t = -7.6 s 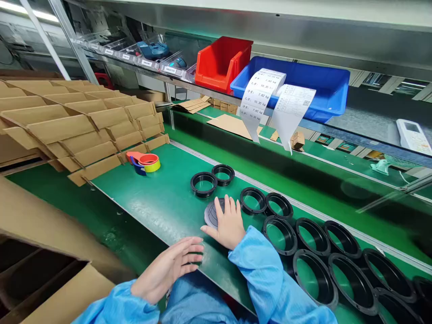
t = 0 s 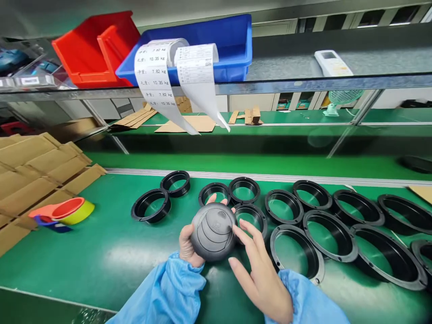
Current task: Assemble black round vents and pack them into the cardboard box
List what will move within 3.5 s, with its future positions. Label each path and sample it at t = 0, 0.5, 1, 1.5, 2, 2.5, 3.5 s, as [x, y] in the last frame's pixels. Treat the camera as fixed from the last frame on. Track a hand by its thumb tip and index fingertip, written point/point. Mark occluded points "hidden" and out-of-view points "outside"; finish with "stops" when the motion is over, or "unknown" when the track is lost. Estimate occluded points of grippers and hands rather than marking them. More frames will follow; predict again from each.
black round louvered vent: [214, 231] [222, 238] [219, 235] [223, 244] [226, 242] [222, 244] [223, 237]
left hand: [188, 224]/[213, 198] [202, 235]/[222, 204] [198, 227]/[219, 202] [199, 234]/[222, 205] [201, 235]/[220, 205] [203, 237]/[223, 206] [197, 226]/[220, 203]
right hand: [236, 259]/[235, 230] [237, 252]/[234, 226] [236, 249]/[234, 223] [240, 251]/[230, 231] [245, 249]/[232, 231] [245, 255]/[234, 231] [243, 262]/[239, 225]

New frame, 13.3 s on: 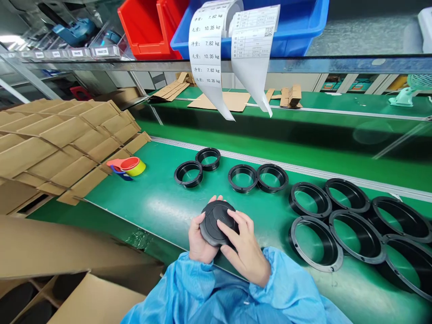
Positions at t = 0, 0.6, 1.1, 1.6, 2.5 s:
black round louvered vent: [219, 223] [224, 233] [228, 228] [230, 232] [213, 227]
black flanged vent ring: [188, 174] [188, 174] [188, 174] [188, 174] [208, 232]
left hand: [204, 213]/[214, 200] [210, 228]/[219, 206] [210, 219]/[220, 202] [224, 215]/[231, 205] [203, 223]/[207, 216]
right hand: [223, 247]/[219, 224] [237, 229]/[226, 223] [245, 223]/[232, 217] [224, 252]/[233, 210] [207, 246]/[212, 207]

